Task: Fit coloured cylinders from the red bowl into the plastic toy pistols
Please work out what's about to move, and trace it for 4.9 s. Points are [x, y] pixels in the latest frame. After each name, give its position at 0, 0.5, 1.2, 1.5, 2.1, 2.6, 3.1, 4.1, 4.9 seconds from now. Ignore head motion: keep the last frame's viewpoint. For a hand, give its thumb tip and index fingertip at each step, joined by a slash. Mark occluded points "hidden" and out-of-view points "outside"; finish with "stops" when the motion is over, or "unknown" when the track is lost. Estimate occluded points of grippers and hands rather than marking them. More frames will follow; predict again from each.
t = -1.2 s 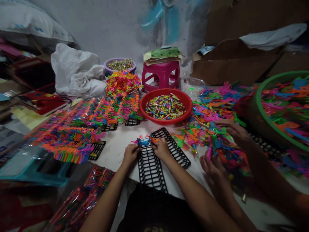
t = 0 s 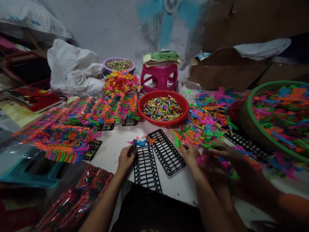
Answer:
green toy pistol: [179, 143] [151, 147] [144, 143] [143, 143] [143, 143] [143, 143] [143, 143] [143, 143] hidden
pink toy pistol: hidden hidden hidden hidden [163, 148] [114, 148] [119, 154] [122, 150] [132, 146]
orange toy pistol: hidden hidden hidden hidden hidden [183, 146] [184, 146] [155, 147] [152, 148]
left hand: [136, 150]/[135, 145] [137, 151]/[136, 146] [137, 151]/[136, 146] [138, 151]/[135, 146] [152, 171]/[152, 163] [120, 157]/[126, 159] [129, 159]/[129, 155] [118, 157]/[122, 156] [132, 154]/[132, 150]
right hand: [182, 145]/[182, 146] [149, 149]/[150, 147] [149, 148]/[148, 146] [178, 141]/[182, 140] [166, 152]/[172, 143] [180, 148]/[182, 145] [186, 146]/[191, 143] [158, 146]/[157, 143] [151, 148]/[150, 147]

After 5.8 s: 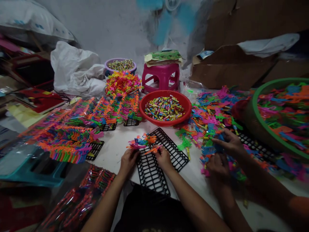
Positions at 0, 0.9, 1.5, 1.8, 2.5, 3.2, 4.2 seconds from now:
black plastic grid rack: [152, 171] [148, 172] [150, 170] [149, 170] [149, 170] [148, 170] [144, 165]
black plastic grid rack: [170, 149] [170, 149] [170, 149] [170, 149] [170, 149] [167, 149] [162, 147]
orange toy pistol: [153, 150] [149, 144] [146, 140] stops
green toy pistol: [184, 144] [184, 144] [184, 144] [185, 145] [132, 152] [138, 143] [140, 139]
left hand: [139, 153]/[140, 149] [138, 149]/[138, 146] [138, 149]/[136, 147] [137, 156]/[136, 154] [134, 157]/[133, 154] [138, 149]/[137, 148] [139, 145]/[139, 145]
right hand: [155, 149]/[153, 147] [152, 147]/[151, 145] [166, 143]/[167, 142] [189, 148]/[190, 150] [180, 140]/[179, 138] [175, 148]/[174, 144] [166, 156]/[165, 149]

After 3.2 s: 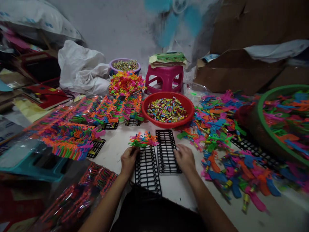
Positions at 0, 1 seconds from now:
black plastic grid rack: [147, 171] [143, 166]
right hand: [175, 150]/[175, 146] [166, 157]/[165, 151]

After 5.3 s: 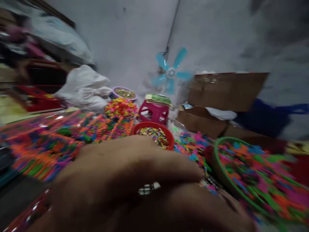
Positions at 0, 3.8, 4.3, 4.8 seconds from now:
left hand: [161, 180]/[165, 173] [150, 140]/[149, 138] [153, 134]/[152, 133] [150, 176]/[148, 173]

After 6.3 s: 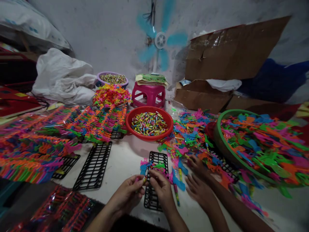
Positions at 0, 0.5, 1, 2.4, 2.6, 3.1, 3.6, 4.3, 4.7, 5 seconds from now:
blue toy pistol with pink trigger: [144, 168] [144, 168] [144, 168] [144, 168] [144, 168] [142, 168] [140, 175] [140, 170] [143, 170] [152, 170]
green toy pistol with pink trigger: [159, 167] [159, 167] [158, 166] [144, 169] [144, 169] hidden hidden hidden hidden hidden
left hand: [145, 181]/[146, 178] [144, 187]/[145, 190] [143, 180]/[143, 180] [138, 177]/[141, 181] [142, 177]/[143, 183] [140, 177]/[138, 173] [136, 180]/[134, 182] [136, 170]/[132, 177] [139, 180]/[140, 177] [138, 174]/[138, 170]
right hand: [151, 178]/[148, 172] [143, 183]/[138, 185] [160, 167]/[161, 168] [143, 173]/[142, 175] [143, 170]/[142, 173] [148, 167]/[148, 167] [146, 173]/[142, 165] [146, 167]/[143, 170] [144, 167]/[141, 171] [149, 164]/[147, 170]

